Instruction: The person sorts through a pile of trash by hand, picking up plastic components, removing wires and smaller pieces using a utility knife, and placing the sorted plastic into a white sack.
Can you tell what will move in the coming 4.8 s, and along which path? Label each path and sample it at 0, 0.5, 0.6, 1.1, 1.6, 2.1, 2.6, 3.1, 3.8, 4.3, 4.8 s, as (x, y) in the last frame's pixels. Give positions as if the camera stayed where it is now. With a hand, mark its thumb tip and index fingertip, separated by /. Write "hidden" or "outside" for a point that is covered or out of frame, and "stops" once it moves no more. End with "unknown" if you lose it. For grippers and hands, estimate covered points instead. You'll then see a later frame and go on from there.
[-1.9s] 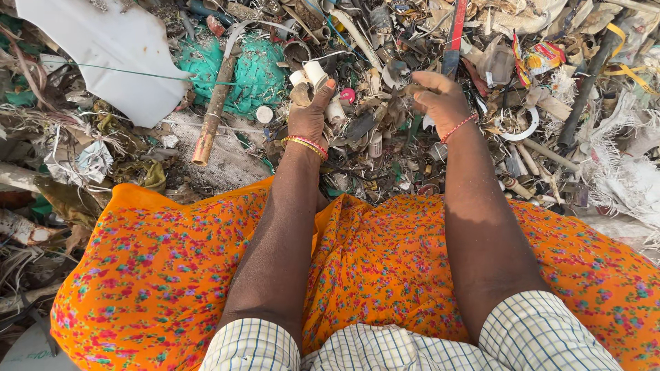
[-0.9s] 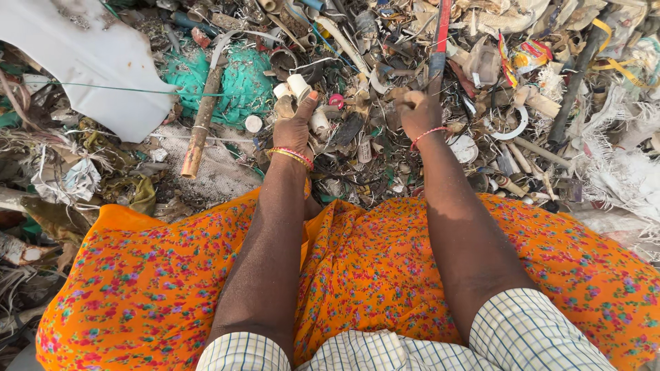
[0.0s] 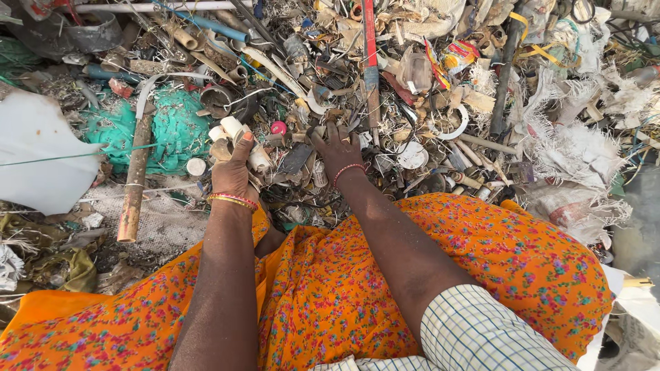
bunch of white plastic pipe pieces: (237, 138) (238, 138) (237, 139) (234, 141) (236, 141) (248, 135) (256, 131) (225, 132) (219, 133) (217, 129) (227, 137)
flat translucent white plastic piece: hidden hidden hidden hidden hidden (321, 136) (288, 136) (260, 143) (257, 143) (252, 134) (261, 145)
short red-and-white plastic tube: hidden hidden hidden hidden hidden hidden hidden hidden (315, 183) (524, 15) hidden
left hand: (247, 134)/(237, 127) (250, 137)/(242, 131) (249, 136)/(240, 130) (247, 137)/(236, 129) (249, 139)/(244, 136) (259, 140)/(255, 129) (267, 142)/(263, 123) (238, 133)/(230, 122) (231, 133)/(223, 123) (222, 127)/(213, 115) (231, 134)/(221, 126)
right hand: (331, 156)/(314, 134) (329, 158)/(323, 139) (322, 155)/(325, 136) (346, 119)/(360, 92) (340, 205)/(354, 201) (320, 135)/(319, 123) (293, 127)/(291, 121) (305, 198)/(296, 184) (309, 168)/(307, 166) (534, 41)/(518, 19) (316, 151)/(316, 148)

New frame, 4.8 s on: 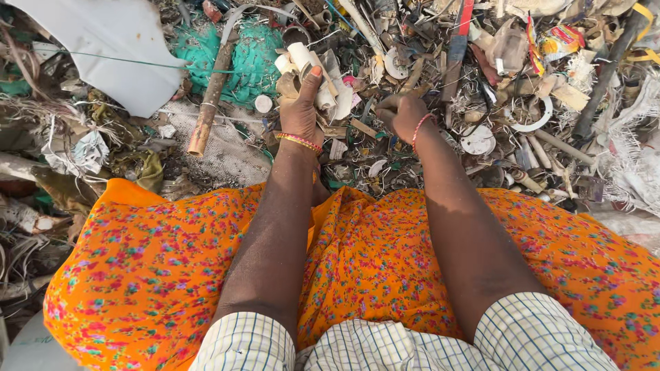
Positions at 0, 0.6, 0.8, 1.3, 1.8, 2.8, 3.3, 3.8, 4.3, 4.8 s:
beige plastic strip: hidden hidden hidden hidden hidden hidden (432, 92) (449, 121) hidden hidden
right hand: (384, 111)/(385, 107) (387, 100)/(388, 95) (348, 166)/(329, 149) (391, 105)/(392, 106) (420, 74)/(428, 50) (367, 129)/(371, 120) (434, 70)/(430, 66) (452, 67)/(458, 65) (387, 132)/(387, 91) (390, 158)/(380, 146)

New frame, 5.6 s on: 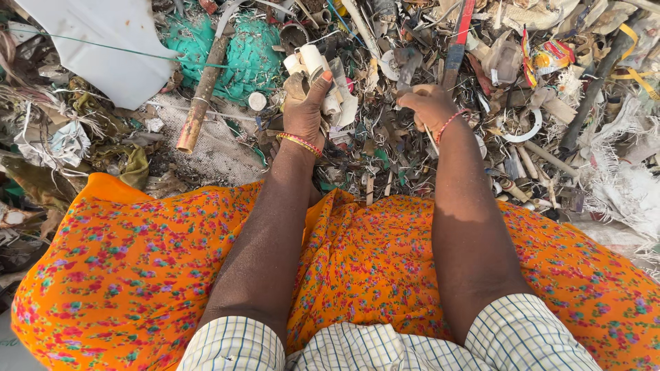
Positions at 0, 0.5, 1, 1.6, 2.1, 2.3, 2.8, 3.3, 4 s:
bunch of white plastic pipe pieces: (317, 74) (324, 67) (313, 65) (320, 70) (318, 70) (290, 72) (287, 68) (297, 66) (450, 72)
flat translucent white plastic piece: (345, 96) (344, 98) (341, 100) (349, 107) (347, 108) (326, 102) (325, 95) (334, 96) hidden
beige plastic strip: (430, 136) (423, 122) (415, 103) hidden hidden hidden (413, 128) (364, 90) (483, 148)
grey plastic strip: (406, 72) (352, 64) (346, 53) (353, 56) (352, 58) (320, 51) (312, 49) (324, 51) (482, 55)
pale purple plastic scrap: (344, 135) (344, 135) (344, 135) (345, 137) (362, 119) (371, 111) (397, 84) (353, 133) (478, 119)
left hand: (327, 74)/(315, 62) (336, 82)/(331, 59) (322, 79)/(317, 57) (329, 82)/(323, 59) (326, 82)/(320, 59) (298, 78)/(290, 56) (295, 72)/(286, 54) (307, 72)/(296, 56) (466, 84)/(459, 54)
right hand: (402, 101)/(401, 99) (355, 109)/(356, 86) (425, 52)/(421, 35) (360, 137)/(364, 133) (357, 138)/(352, 113) (363, 147)/(356, 124) (408, 78)/(408, 64) (362, 121)/(370, 116) (469, 86)/(467, 82)

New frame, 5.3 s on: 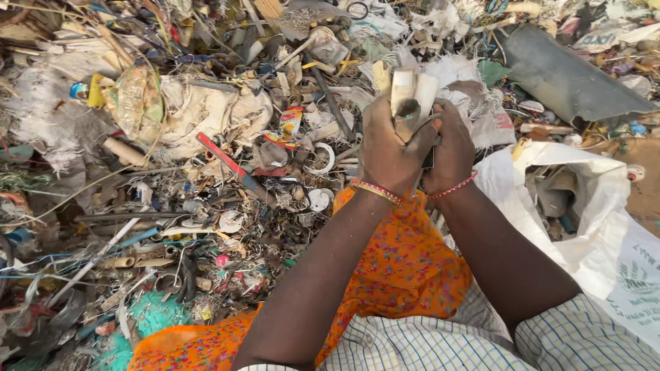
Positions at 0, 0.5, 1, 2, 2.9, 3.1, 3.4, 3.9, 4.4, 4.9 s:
bunch of white plastic pipe pieces: (405, 101) (544, 158) (534, 168) hidden hidden hidden hidden hidden hidden hidden
red blade knife with taped handle: (239, 172) (239, 172) (239, 172) (239, 172) (239, 172) (215, 150) (188, 188) (170, 229) (212, 224) (224, 187)
white woven sack with green print: (572, 222) (599, 212) (581, 219) hidden hidden hidden hidden hidden hidden (447, 181)
left hand: (435, 125)/(396, 89) (602, 212)/(567, 159) (535, 183)/(514, 164) (146, 300)/(106, 295) (176, 297)/(166, 297) (175, 296)/(160, 299) (178, 299)/(162, 300) (181, 297)/(170, 290) (191, 288)/(182, 281) (199, 278)/(190, 278)
right hand: (444, 108)/(425, 98) (580, 198)/(564, 182) (578, 174)/(570, 178) (213, 183)/(209, 176) (247, 193)/(241, 186) (225, 176)/(216, 154) (211, 193)/(196, 183) (201, 215)/(203, 203) (252, 185)/(240, 184) (272, 185)/(269, 173)

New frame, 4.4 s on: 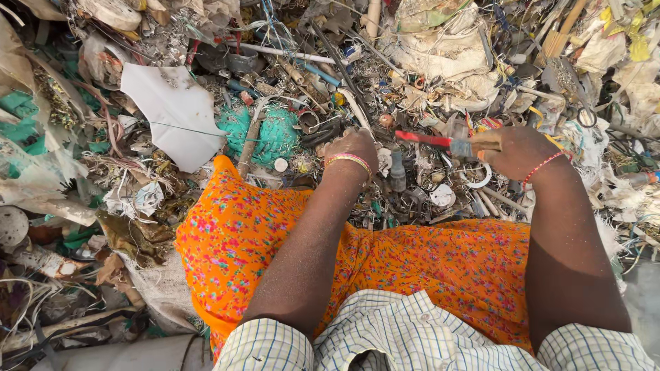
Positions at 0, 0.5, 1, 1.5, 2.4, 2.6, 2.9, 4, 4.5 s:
red blade knife with taped handle: (452, 144) (434, 137) (425, 141) stops
blue-grey threaded pipe connector: (397, 162) (397, 162) (394, 158) (424, 137) (412, 130) (423, 117) (424, 115) (416, 120) (421, 120)
dirty grey-white pipe socket: (398, 181) (398, 181) (402, 174) (437, 170) (432, 155) (452, 141) (453, 141) (451, 145) (451, 152)
left hand: (368, 157)/(362, 146) (372, 158)/(361, 150) (372, 157)/(359, 149) (424, 107)/(423, 113) (393, 112)/(387, 118) (402, 126)/(393, 111) (406, 123)/(393, 110) (406, 125)/(394, 114) (410, 127)/(400, 114)
right hand: (481, 156)/(469, 145) (437, 168)/(442, 159) (396, 187)/(410, 180) (443, 166)/(417, 169) (401, 176)/(414, 157) (463, 146)/(436, 152) (446, 154)/(442, 143) (433, 160)/(427, 147) (447, 152)/(424, 150)

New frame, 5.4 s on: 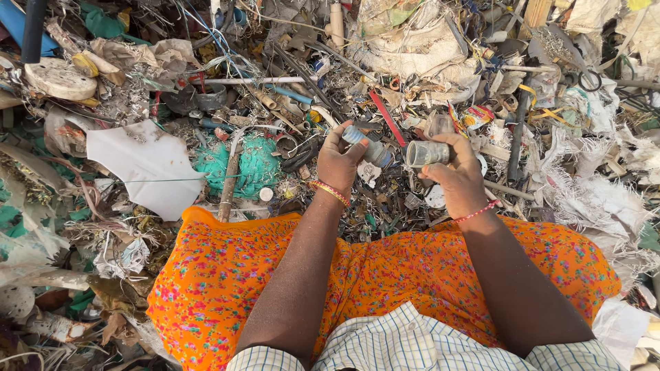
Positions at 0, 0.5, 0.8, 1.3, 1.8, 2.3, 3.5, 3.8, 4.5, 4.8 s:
blue-grey threaded pipe connector: (367, 145) (370, 147) (372, 144) (378, 152) (364, 147) (403, 193) hidden hidden hidden hidden
dirty grey-white pipe socket: (428, 155) (414, 154) (412, 153) (459, 162) hidden hidden hidden hidden hidden hidden
left hand: (362, 141)/(352, 125) (377, 151)/(369, 132) (383, 149)/(373, 133) (378, 152)/(373, 135) (359, 141)/(356, 130) (393, 184)/(398, 168) (372, 148)/(372, 147) (379, 150)/(378, 148) (383, 173)/(378, 171) (327, 120)/(316, 121)
right hand: (432, 166)/(434, 138) (406, 164)/(427, 131) (402, 166)/(426, 131) (446, 174)/(480, 136) outside (457, 247)/(477, 211) outside (630, 173)/(618, 165) (392, 205)/(393, 187) (409, 202)/(415, 188)

